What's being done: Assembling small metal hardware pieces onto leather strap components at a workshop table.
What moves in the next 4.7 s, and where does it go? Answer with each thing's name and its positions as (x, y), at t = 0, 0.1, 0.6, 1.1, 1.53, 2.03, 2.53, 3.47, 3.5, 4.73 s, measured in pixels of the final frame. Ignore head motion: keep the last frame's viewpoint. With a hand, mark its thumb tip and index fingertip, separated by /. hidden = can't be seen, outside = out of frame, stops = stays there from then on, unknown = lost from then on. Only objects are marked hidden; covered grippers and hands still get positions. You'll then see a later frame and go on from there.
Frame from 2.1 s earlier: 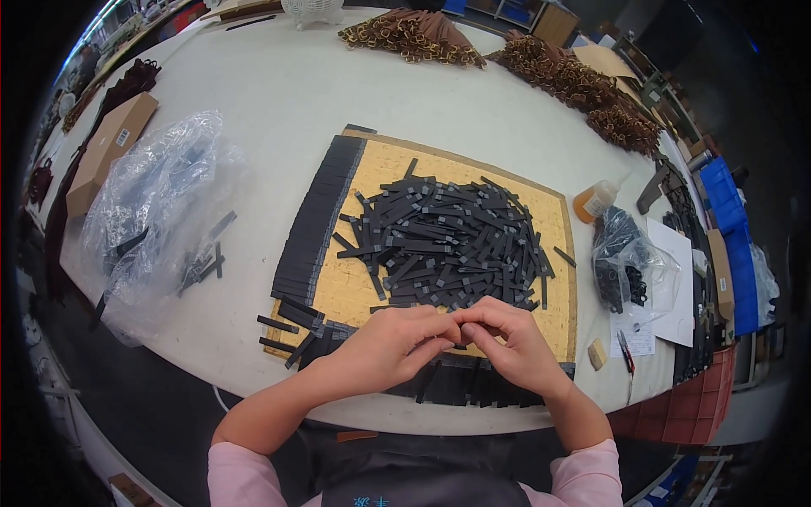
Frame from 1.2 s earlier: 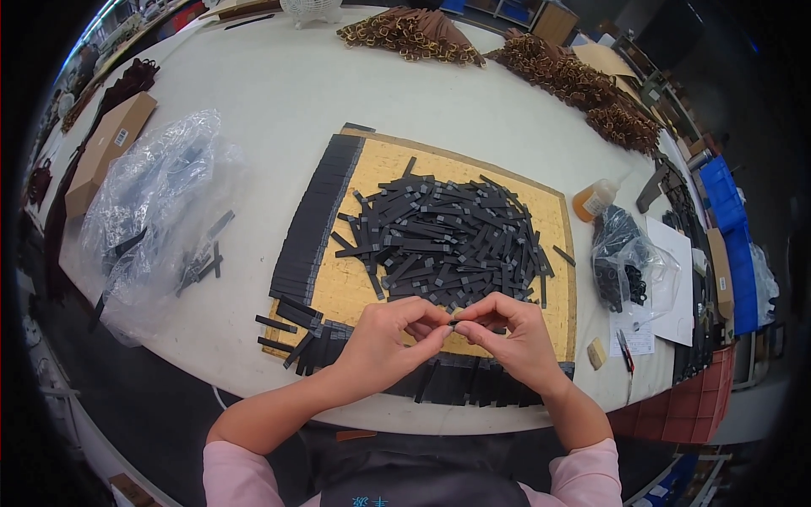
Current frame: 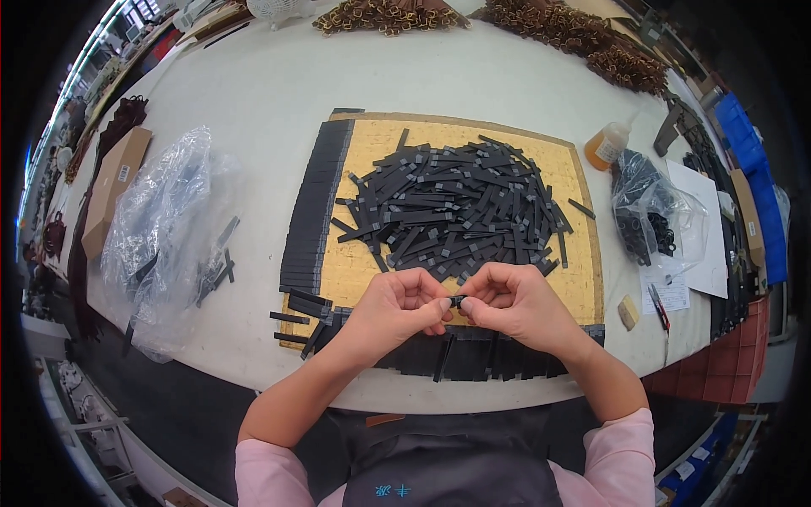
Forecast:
small black leather loop: (456, 300) (456, 299) (454, 301) (453, 301) (455, 300) (466, 309) (465, 309) (472, 316) stops
left hand: (449, 302)/(447, 301) (449, 302)/(447, 301) (449, 303)/(445, 303) (449, 301)/(445, 301) (450, 301)/(445, 303) (457, 321)/(453, 310) (450, 320)/(452, 308) (454, 321)/(464, 310) stops
right hand: (465, 305)/(463, 298) (464, 303)/(464, 299) (460, 300)/(465, 303) (459, 300)/(464, 302) (459, 301)/(464, 303) (470, 317)/(480, 308) (476, 323)/(474, 303) (482, 327)/(480, 313) (482, 327)/(479, 313) (467, 315)/(470, 313)

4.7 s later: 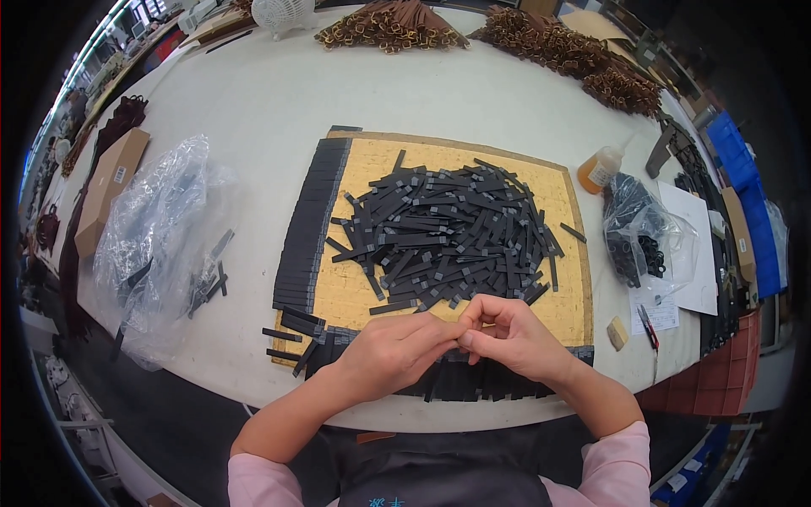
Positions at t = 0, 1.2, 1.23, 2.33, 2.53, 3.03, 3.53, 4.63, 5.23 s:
small black leather loop: (459, 340) (452, 306) (452, 303) (449, 301) (449, 303) (441, 291) (442, 292) (446, 300) (446, 305)
left hand: (450, 346)/(458, 331) (440, 321)/(440, 303) (440, 320)/(440, 302) (438, 320)/(434, 301) (436, 319)/(432, 306) (424, 305)/(427, 296) (429, 307)/(428, 295) (438, 313)/(436, 301) (438, 317)/(442, 307)
right hand: (458, 338)/(461, 337) (462, 312)/(459, 308) (462, 309)/(458, 307) (463, 293)/(456, 295) (461, 297)/(459, 297) (454, 287)/(449, 293) (450, 298)/(451, 297) (451, 312)/(454, 306) (449, 318)/(452, 293)

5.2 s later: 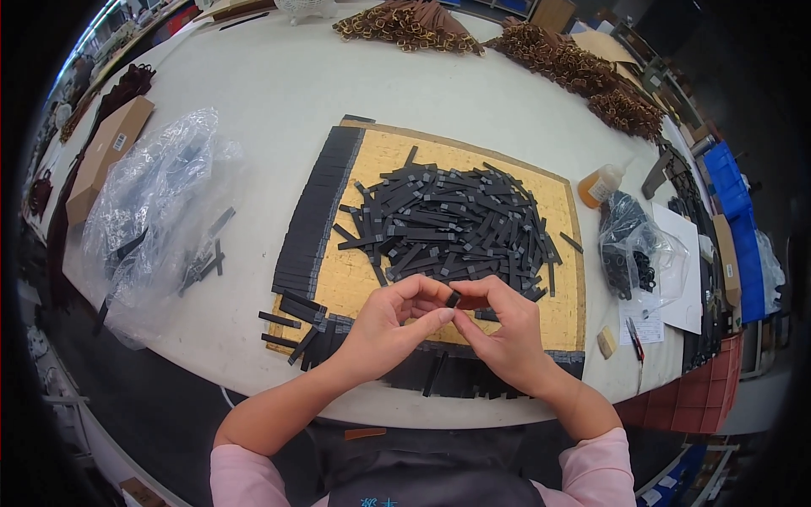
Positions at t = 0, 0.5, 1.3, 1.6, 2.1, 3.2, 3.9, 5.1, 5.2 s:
small black leather loop: (452, 299) (453, 308) (445, 310) hidden hidden (469, 309) (460, 312) stops
left hand: (443, 310)/(447, 301) (444, 315)/(448, 308) (440, 319)/(437, 309) (434, 318)/(433, 309) (431, 313)/(431, 306) (461, 310)/(461, 307) (448, 324)/(452, 314) stops
right hand: (454, 312)/(459, 287) (465, 312)/(462, 303) (455, 313)/(453, 300) (445, 313)/(449, 303) (438, 304)/(445, 299) (474, 328)/(483, 298) (469, 323)/(469, 310) (460, 316)/(469, 308) (470, 305)/(470, 304)

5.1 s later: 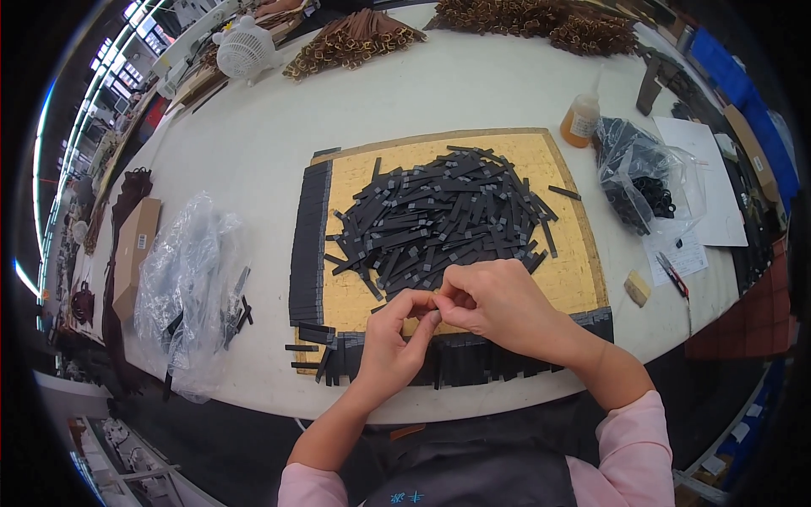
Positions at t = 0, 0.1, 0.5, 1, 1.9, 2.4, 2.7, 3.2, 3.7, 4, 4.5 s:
small black leather loop: (442, 305) (441, 305) (441, 311) (418, 315) (429, 299) (428, 300) (428, 300) (434, 296) (430, 299) (427, 301) (442, 303)
left hand: (438, 316)/(439, 308) (436, 316)/(439, 307) (433, 319)/(439, 310) (408, 296)/(414, 313) (422, 307)/(425, 300) (427, 307)/(428, 302) (425, 306)/(426, 300) (424, 301)/(429, 299) (419, 291)/(422, 309) (416, 296)/(427, 304) (435, 313)/(437, 306)
right hand: (443, 309)/(454, 299) (448, 297)/(453, 295) (442, 327)/(448, 309) (421, 325)/(429, 312) (432, 314)/(433, 295) (431, 315)/(434, 298) (433, 314)/(436, 298) (432, 310)/(434, 293) (423, 321)/(423, 299) (432, 313)/(427, 290) (453, 305)/(442, 292)

